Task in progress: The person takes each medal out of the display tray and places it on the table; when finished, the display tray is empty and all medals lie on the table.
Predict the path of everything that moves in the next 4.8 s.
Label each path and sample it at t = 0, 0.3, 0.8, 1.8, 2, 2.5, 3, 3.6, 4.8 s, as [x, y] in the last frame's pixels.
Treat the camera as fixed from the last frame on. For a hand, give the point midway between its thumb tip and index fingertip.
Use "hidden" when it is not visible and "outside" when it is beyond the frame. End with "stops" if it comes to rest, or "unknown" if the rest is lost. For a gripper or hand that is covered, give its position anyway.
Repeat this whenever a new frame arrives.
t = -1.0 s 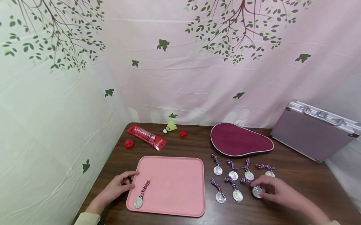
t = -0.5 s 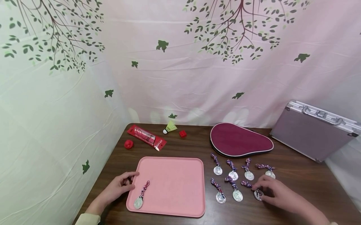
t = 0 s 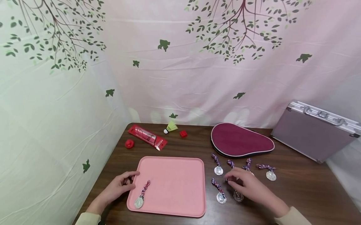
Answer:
silver medal with striped ribbon: [140, 200] [140, 200] [140, 200] [139, 200] [138, 200] [138, 200] [141, 199] [157, 194] [237, 182]
right hand: [230, 183] [208, 184] [174, 192] [139, 203] [139, 204] [139, 205] [142, 202] [159, 197] [244, 183]

